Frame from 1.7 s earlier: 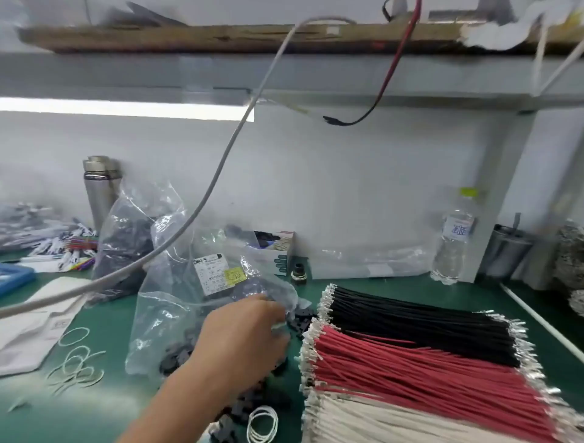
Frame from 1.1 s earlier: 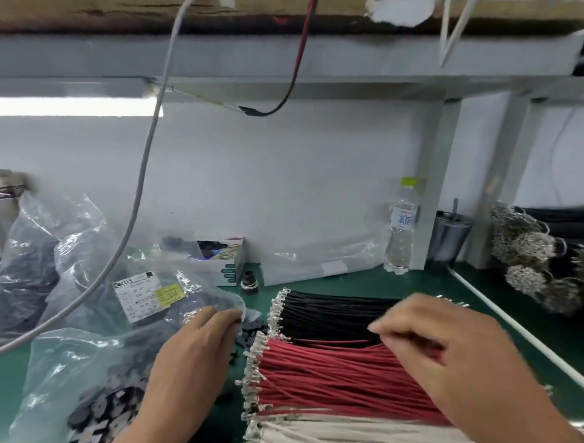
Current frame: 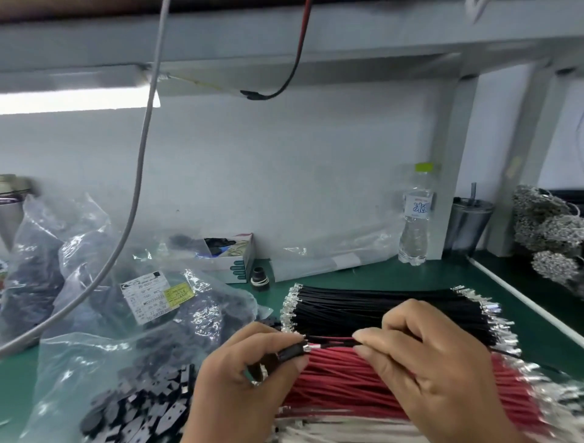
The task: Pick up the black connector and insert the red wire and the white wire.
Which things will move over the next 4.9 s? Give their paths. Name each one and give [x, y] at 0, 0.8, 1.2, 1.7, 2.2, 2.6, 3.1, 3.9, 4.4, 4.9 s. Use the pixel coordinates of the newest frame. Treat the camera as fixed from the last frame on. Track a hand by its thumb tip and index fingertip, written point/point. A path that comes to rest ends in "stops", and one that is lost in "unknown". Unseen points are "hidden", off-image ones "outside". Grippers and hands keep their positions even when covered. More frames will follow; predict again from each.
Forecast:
black connector: [289, 353] [304, 367] [302, 373] [306, 374] [304, 375] [310, 375] [312, 377] [261, 332] [278, 332] [292, 353]
black wire: [420, 345] [434, 360] [434, 366] [441, 367] [458, 371] [464, 385] [459, 386] [358, 307] [368, 304] [406, 335]
red wire: hidden hidden hidden hidden hidden hidden hidden [411, 379] [429, 366] [438, 366]
left hand: [310, 366]/[306, 350] [319, 378]/[323, 359] [321, 383]/[327, 362] [327, 387]/[329, 369] [326, 387]/[325, 369] [330, 385]/[329, 364] [328, 390]/[333, 366] [273, 342]/[271, 322] [279, 342]/[276, 326] [286, 351]/[299, 341]
right hand: [364, 338]/[361, 335] [371, 349]/[357, 349] [366, 355]/[353, 358] [363, 356]/[354, 355] [356, 358]/[348, 354] [346, 365]/[338, 364] [338, 363]/[337, 366] [331, 378]/[328, 373] [361, 340]/[342, 330] [358, 351]/[345, 346]

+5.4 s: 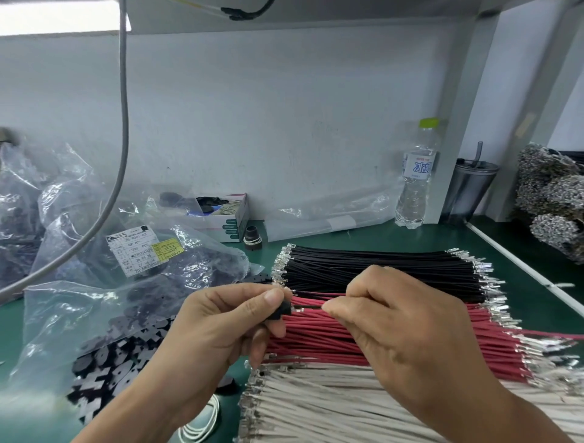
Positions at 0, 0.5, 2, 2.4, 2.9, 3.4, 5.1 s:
black connector: [281, 309] [286, 308] [268, 292] [272, 296] [276, 302] [282, 315] hidden
black wire: [438, 320] [445, 327] [449, 323] [422, 322] [426, 322] [444, 332] hidden
red wire: [438, 322] [441, 330] [408, 306] [408, 314] [413, 316] [421, 326] hidden
white wire: hidden hidden [410, 342] [411, 333] [415, 330] [421, 338] hidden
left hand: [276, 301]/[287, 300] [296, 327]/[296, 301] [277, 308]/[279, 293] [280, 314]/[282, 298] [285, 321]/[287, 299] [296, 330]/[298, 322] unknown
right hand: [341, 307]/[330, 301] [337, 303]/[330, 307] [330, 323]/[328, 325] [334, 316]/[329, 324] [335, 310]/[332, 318] [329, 314]/[322, 320] unknown

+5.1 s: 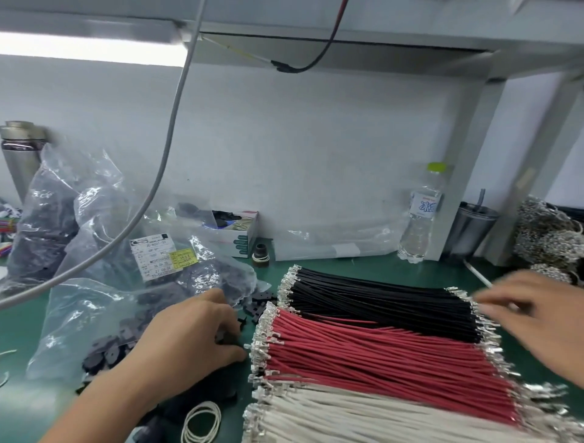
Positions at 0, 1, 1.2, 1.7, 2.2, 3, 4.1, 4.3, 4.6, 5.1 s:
black connector: hidden [223, 294] [230, 290] [237, 289] [288, 322] [293, 330] [295, 334] [297, 336] [272, 303] [262, 295]
black wire: hidden [389, 278] [415, 274] [419, 314] [426, 336] [427, 339] [432, 353] [432, 356] [369, 300] [367, 295]

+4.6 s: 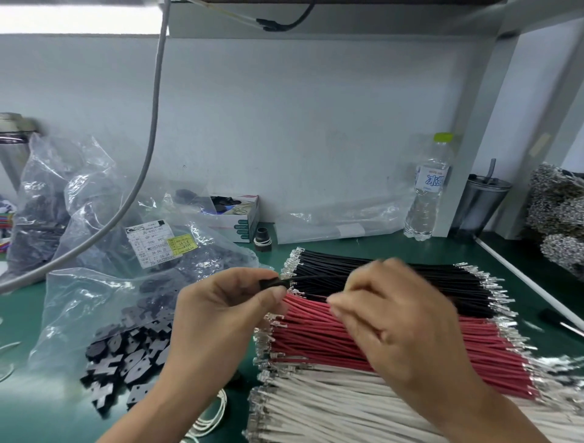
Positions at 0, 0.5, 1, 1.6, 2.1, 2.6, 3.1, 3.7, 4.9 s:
black connector: [273, 284] [262, 276] [285, 289] [286, 293] [300, 294] [294, 313] [269, 294] [273, 294] [288, 312]
black wire: [374, 277] [372, 271] [414, 298] [412, 303] [444, 317] [446, 322] [398, 313] [409, 315] [446, 325]
red wire: hidden [399, 323] [423, 316] [421, 329] [439, 330] [434, 336] [398, 309] [404, 313] [429, 325]
white wire: hidden hidden hidden hidden hidden hidden hidden [435, 355] [464, 368]
left hand: [284, 296]/[280, 276] [267, 282]/[262, 258] [276, 286]/[290, 285] [284, 281]/[291, 288] [300, 306]/[300, 283] [307, 325]/[311, 306] [286, 304]/[286, 281] [287, 307]/[287, 284] [305, 328]/[304, 305]
right hand: [334, 306]/[336, 301] [345, 309]/[331, 307] [348, 299]/[338, 295] [342, 304]/[336, 306] [340, 299]/[332, 303] [331, 315]/[329, 319] [308, 382]/[308, 365] [334, 315]/[337, 321] [331, 313]/[331, 320]

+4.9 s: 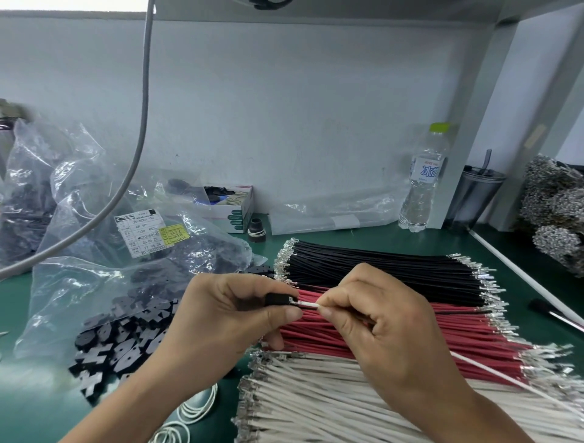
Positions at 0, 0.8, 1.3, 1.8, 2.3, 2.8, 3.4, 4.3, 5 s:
black connector: [278, 300] [276, 297] [396, 59] [564, 276] [557, 286] [545, 301] stops
black connector: hidden hidden hidden hidden [217, 269] [224, 272] [227, 264] [271, 293] [281, 305]
black wire: [436, 312] [438, 315] [478, 182] hidden hidden hidden hidden hidden hidden
red wire: [420, 312] [416, 313] [487, 187] outside hidden hidden hidden hidden hidden
white wire: [452, 353] [441, 348] [522, 183] outside outside [573, 315] stops
black wire: hidden hidden hidden hidden hidden hidden [412, 232] [402, 300] [438, 325]
left hand: [296, 316]/[296, 294] [293, 310]/[297, 293] [240, 337]/[242, 332] [222, 356]/[219, 331] [230, 287]/[233, 267] [232, 284]/[238, 263] [236, 273]/[243, 256] [284, 305]/[287, 286] [292, 315]/[300, 294]
right hand: [322, 301]/[322, 308] [313, 296]/[321, 303] [456, 149]/[438, 175] outside [510, 269]/[506, 264] [322, 257]/[317, 258] [341, 220]/[341, 225] [339, 292]/[327, 284] [327, 298]/[318, 298]

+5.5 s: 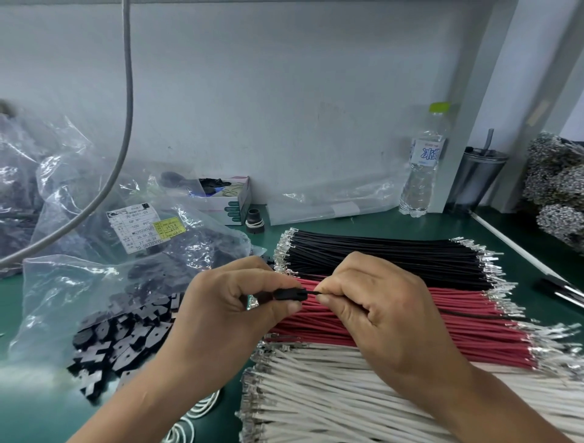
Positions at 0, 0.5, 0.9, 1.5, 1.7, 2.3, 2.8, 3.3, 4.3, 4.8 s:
black connector: [288, 294] [253, 264] [252, 261] [262, 260] [272, 261] [276, 270] [292, 276] [284, 289] [273, 280] [271, 277]
black wire: [440, 311] [389, 266] [389, 261] [394, 261] [400, 264] [416, 278] [442, 306] [450, 315] [408, 302] [409, 303]
red wire: hidden hidden [399, 326] [418, 306] [418, 294] [430, 287] [442, 294] [431, 314] [408, 294] [409, 295]
white wire: hidden hidden hidden hidden hidden hidden hidden hidden [413, 310] [390, 297]
left hand: [300, 308]/[306, 289] [266, 274]/[267, 246] [263, 271]/[260, 253] [265, 267]/[262, 253] [264, 270]/[273, 260] [272, 272]/[281, 269] [299, 287]/[294, 268] [294, 303]/[299, 284] [283, 293]/[284, 275] [281, 291]/[283, 271]
right hand: [321, 286]/[320, 293] [307, 338]/[314, 335] [306, 324]/[308, 318] [337, 271]/[322, 270] [339, 274]/[328, 269] [339, 271]/[333, 266] [333, 278]/[330, 276] [317, 289]/[323, 297] [344, 290]/[336, 286] [338, 290]/[338, 299]

